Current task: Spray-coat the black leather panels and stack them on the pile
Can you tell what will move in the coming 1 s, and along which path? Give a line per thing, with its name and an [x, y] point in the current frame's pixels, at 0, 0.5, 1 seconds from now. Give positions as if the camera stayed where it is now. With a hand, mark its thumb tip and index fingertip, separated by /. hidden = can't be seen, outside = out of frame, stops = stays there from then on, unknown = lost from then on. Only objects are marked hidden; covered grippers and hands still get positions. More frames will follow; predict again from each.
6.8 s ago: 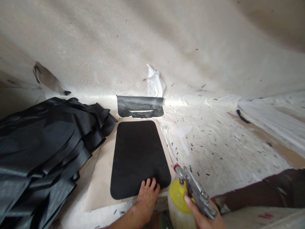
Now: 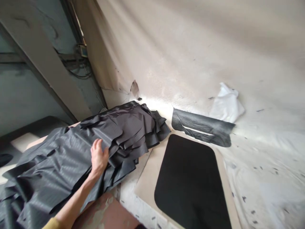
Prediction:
black leather panel: [79, 151] [129, 126] [129, 126]
left hand: [108, 146]/[106, 140] outside outside

